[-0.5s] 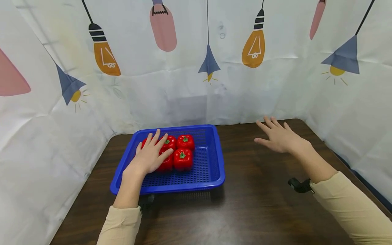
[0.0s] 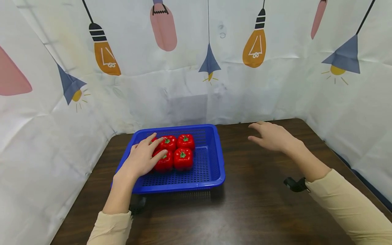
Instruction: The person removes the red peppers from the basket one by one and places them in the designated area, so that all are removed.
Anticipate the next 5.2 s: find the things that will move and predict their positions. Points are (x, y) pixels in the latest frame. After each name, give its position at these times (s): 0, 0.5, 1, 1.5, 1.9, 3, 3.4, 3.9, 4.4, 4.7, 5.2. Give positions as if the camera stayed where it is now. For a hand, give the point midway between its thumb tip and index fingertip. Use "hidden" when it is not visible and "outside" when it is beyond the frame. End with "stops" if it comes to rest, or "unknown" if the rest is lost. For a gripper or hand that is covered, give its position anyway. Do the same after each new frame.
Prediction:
left hand: (157, 146) (149, 153) (134, 159) (123, 169) (121, 174) stops
right hand: (245, 134) (231, 137) (214, 139) (200, 146) (188, 155) (174, 159) (173, 161) (174, 163) (174, 166) (175, 165) (179, 160)

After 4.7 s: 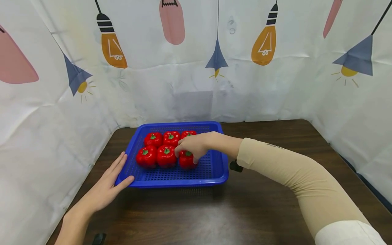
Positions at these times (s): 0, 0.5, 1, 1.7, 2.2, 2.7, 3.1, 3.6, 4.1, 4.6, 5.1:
red bell pepper: (188, 159) (192, 156) (196, 150) (209, 142) (223, 135) (234, 134) (241, 134) (241, 140) (238, 141) stops
right hand: (179, 162) (183, 157) (188, 151) (202, 144) (217, 136) (229, 135) (236, 135) (235, 141) (233, 141) (230, 140) (231, 136)

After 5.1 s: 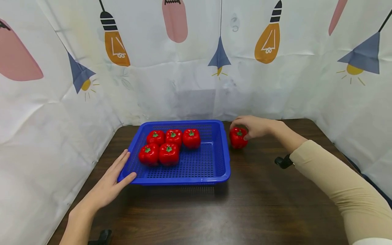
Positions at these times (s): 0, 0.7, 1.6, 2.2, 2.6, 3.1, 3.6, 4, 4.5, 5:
red bell pepper: (191, 139) (191, 139) (191, 139) (191, 139) (190, 140) (190, 140) (190, 141) (193, 141) (195, 137) (202, 132)
right hand: (233, 135) (214, 126) (186, 138) (183, 141) (182, 142) (182, 142) (181, 142) (182, 143) (185, 137) (194, 134)

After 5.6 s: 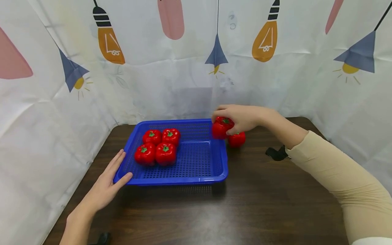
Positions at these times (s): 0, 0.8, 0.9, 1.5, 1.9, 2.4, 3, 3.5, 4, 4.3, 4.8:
red bell pepper: (222, 128) (248, 127) (251, 128) (260, 129) (259, 133) (257, 136) stops
right hand: (215, 130) (242, 128) (244, 129) (254, 129) (253, 133) (251, 135) (248, 136) (247, 136) (244, 129) (235, 127) (211, 131)

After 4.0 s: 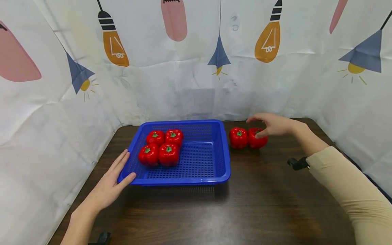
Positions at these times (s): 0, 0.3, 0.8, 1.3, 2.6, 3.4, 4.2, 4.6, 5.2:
red bell pepper: (169, 154) (169, 154) (169, 154) (169, 154) (168, 155) (171, 157) (172, 159) (178, 158) (191, 151)
right hand: (246, 130) (237, 128) (213, 132) (192, 139) (160, 156) (161, 159) (163, 162) (170, 159) (184, 153)

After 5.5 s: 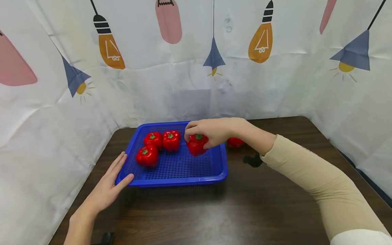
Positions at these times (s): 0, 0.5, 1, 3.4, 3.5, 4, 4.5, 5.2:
red bell pepper: (197, 145) (208, 140) (222, 135) (276, 129) (275, 129) (273, 133) (273, 134) (271, 136)
right hand: (190, 147) (202, 143) (218, 137) (272, 128) (272, 129) (269, 132) (268, 133) (265, 134)

